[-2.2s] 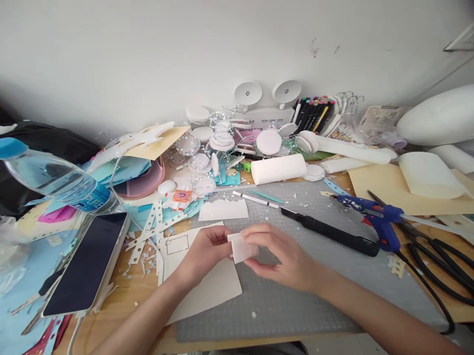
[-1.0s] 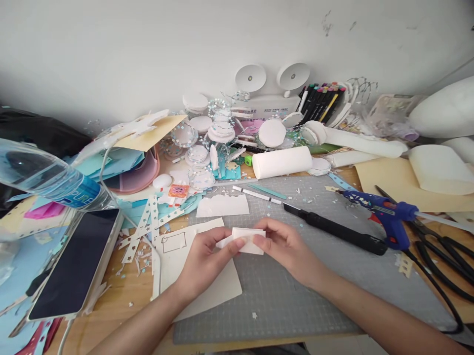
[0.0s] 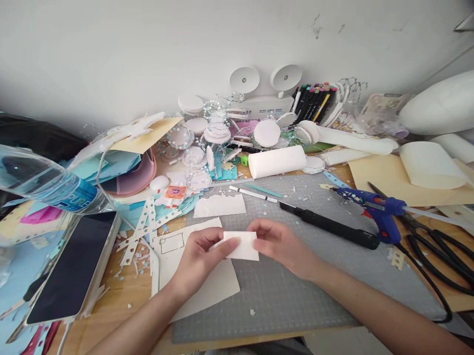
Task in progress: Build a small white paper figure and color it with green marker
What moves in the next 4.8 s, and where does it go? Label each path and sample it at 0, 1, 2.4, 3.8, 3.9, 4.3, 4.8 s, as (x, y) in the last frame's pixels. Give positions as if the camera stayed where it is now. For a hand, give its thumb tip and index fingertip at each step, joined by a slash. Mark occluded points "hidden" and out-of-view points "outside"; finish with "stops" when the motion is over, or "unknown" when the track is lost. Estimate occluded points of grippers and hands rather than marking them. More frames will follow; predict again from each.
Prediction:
white paper figure body with tissue strip: (240, 244) (244, 239) (234, 239) (236, 236) (236, 236) (232, 230) (239, 239)
small white foam rectangle: (241, 247) (248, 243) (253, 245) (251, 249) stops
blue hot glue gun: (378, 207) (378, 207) (378, 207) (438, 191) (458, 191) (285, 213) (425, 160)
left hand: (237, 238)/(235, 252) (248, 267)/(244, 228) (242, 249)/(238, 231) (241, 252)/(239, 226) (239, 247)/(239, 225) (234, 239)/(241, 221) (242, 251)/(243, 228)
right hand: (249, 241)/(251, 244) (253, 236)/(260, 244) (246, 255)/(238, 232) (414, 209)/(409, 208) (394, 208)/(407, 211) (257, 247)/(261, 223) (363, 175)/(378, 189)

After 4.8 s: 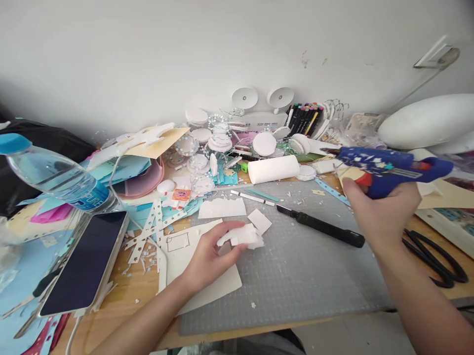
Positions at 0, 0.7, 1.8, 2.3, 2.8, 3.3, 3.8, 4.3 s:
blue hot glue gun: (387, 167) (281, 221) (281, 224) (281, 226) (282, 225) (286, 222) (280, 224) (281, 222)
left hand: (245, 245)/(245, 226) (241, 251)/(237, 213) (243, 253)/(241, 217) (242, 253)/(240, 218) (240, 251)/(237, 216) (239, 246)/(234, 214) (241, 251)/(239, 217) (242, 250)/(239, 218)
right hand: (345, 180)/(357, 190) (280, 228)/(285, 234) (279, 227)/(282, 227) (282, 229)/(283, 230) (285, 228)/(286, 233) (288, 224)/(290, 229) (279, 230)/(282, 232) (282, 226)/(285, 230)

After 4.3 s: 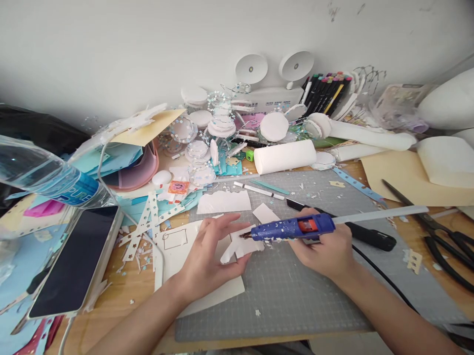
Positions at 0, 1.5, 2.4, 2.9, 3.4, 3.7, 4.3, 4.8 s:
white paper figure body with tissue strip: (243, 243) (238, 237) (235, 232) (234, 230) (209, 212) (239, 231) (244, 245) (250, 248)
small white foam rectangle: (259, 248) (259, 248) (259, 248) (259, 248) (259, 228) (275, 222) (252, 250) (257, 234)
blue hot glue gun: (296, 229) (301, 231) (383, 205) (378, 206) stops
left hand: (245, 254)/(241, 218) (238, 248)/(232, 215) (236, 245)/(227, 213) (235, 241)/(223, 211) (217, 218)/(202, 202) (239, 244)/(229, 214) (249, 261)/(246, 224) (250, 263)/(244, 223)
right hand: (294, 226)/(297, 232) (293, 224)/(306, 234) (371, 212)/(371, 205) (338, 274)/(323, 265) (267, 227)/(258, 228) (282, 222)/(275, 213) (260, 245)/(258, 244) (269, 240)/(270, 238)

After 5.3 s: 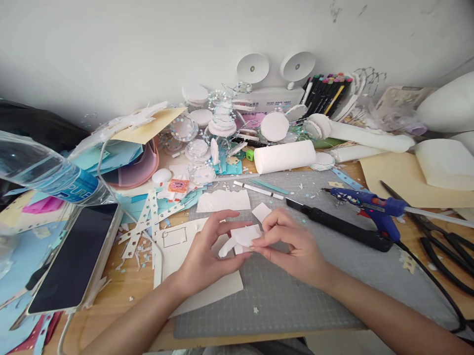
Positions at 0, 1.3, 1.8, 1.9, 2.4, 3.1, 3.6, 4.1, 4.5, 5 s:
white paper figure body with tissue strip: (244, 244) (248, 238) (250, 242) (249, 242) (243, 243) (248, 252) (248, 250) (234, 227) (239, 237) (244, 234)
small white foam rectangle: (247, 236) (248, 235) (250, 240) (250, 240) (244, 243) (249, 252) (249, 250) (235, 227) hidden hidden
small white foam rectangle: (261, 212) (261, 212) (261, 212) (261, 212) (261, 212) (261, 212) (261, 212) (268, 209) (247, 244) (248, 239)
left hand: (249, 255)/(240, 217) (246, 244)/(244, 245) (242, 241)/(244, 247) (241, 241)/(244, 249) (244, 238)/(237, 254) (248, 251)/(243, 264) (243, 243)/(239, 256) (229, 221)/(223, 217) (238, 231)/(242, 231) (241, 240)/(236, 229)
right hand: (258, 245)/(256, 249) (254, 239)/(254, 244) (253, 239)/(260, 247) (254, 240)/(262, 249) (250, 246)/(262, 258) (251, 250)/(264, 263) (263, 235)/(270, 253) (270, 222)/(271, 210) (256, 255)/(250, 240) (258, 253)/(254, 237)

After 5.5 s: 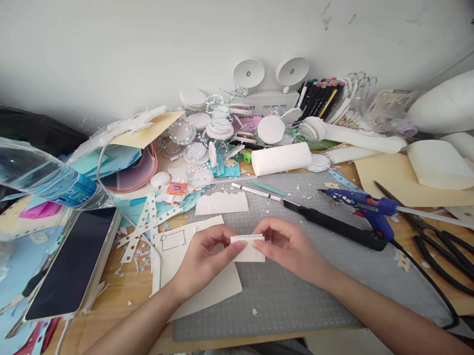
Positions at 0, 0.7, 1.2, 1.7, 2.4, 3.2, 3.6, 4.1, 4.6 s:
small white foam rectangle: (249, 249) (248, 245) (246, 247) (242, 243) (244, 236) (244, 236) (244, 236) (245, 237) (248, 243)
small orange packet: (177, 189) (177, 189) (176, 192) (169, 196) hidden hidden (184, 194) stops
left hand: (243, 241)/(238, 250) (226, 225)/(228, 235) (180, 199)/(176, 192) (179, 197)/(177, 195) (235, 252)/(244, 244) (235, 251)/(242, 247) (181, 196)/(168, 187) (236, 240)/(232, 228) (242, 252)/(246, 247)
right hand: (253, 243)/(257, 245) (251, 241)/(261, 246) (249, 241)/(260, 247) (252, 247)/(251, 249) (261, 254)/(259, 238) (267, 256)/(265, 258) (246, 252)/(241, 225) (248, 247)/(240, 229) (257, 246)/(253, 245)

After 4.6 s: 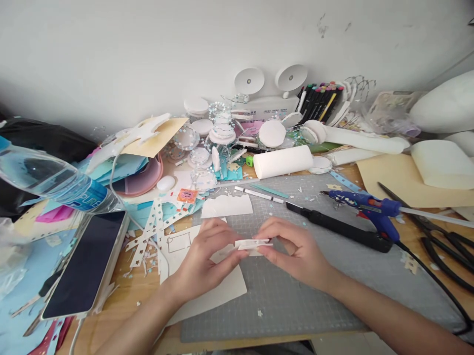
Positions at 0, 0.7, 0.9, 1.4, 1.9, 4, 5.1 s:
white paper figure body with tissue strip: (252, 245) (255, 256) (254, 256) (258, 250) (264, 243) (258, 252) (258, 252)
small white foam rectangle: (252, 244) (255, 256) (254, 256) (258, 250) (264, 243) (258, 252) (258, 252)
torn white tissue sheet: (227, 206) (227, 206) (227, 206) (227, 206) (227, 206) (243, 215) (244, 311)
left hand: (247, 253)/(250, 247) (248, 245)/(242, 265) (247, 243)/(235, 272) (240, 235)/(242, 274) (214, 222)/(215, 244) (228, 206)/(218, 231) (245, 282)/(248, 296)
right hand: (261, 247)/(257, 246) (257, 247)/(266, 252) (254, 242)/(264, 252) (258, 238)/(270, 261) (265, 234)/(282, 251) outside/(392, 337) (259, 292)/(254, 305)

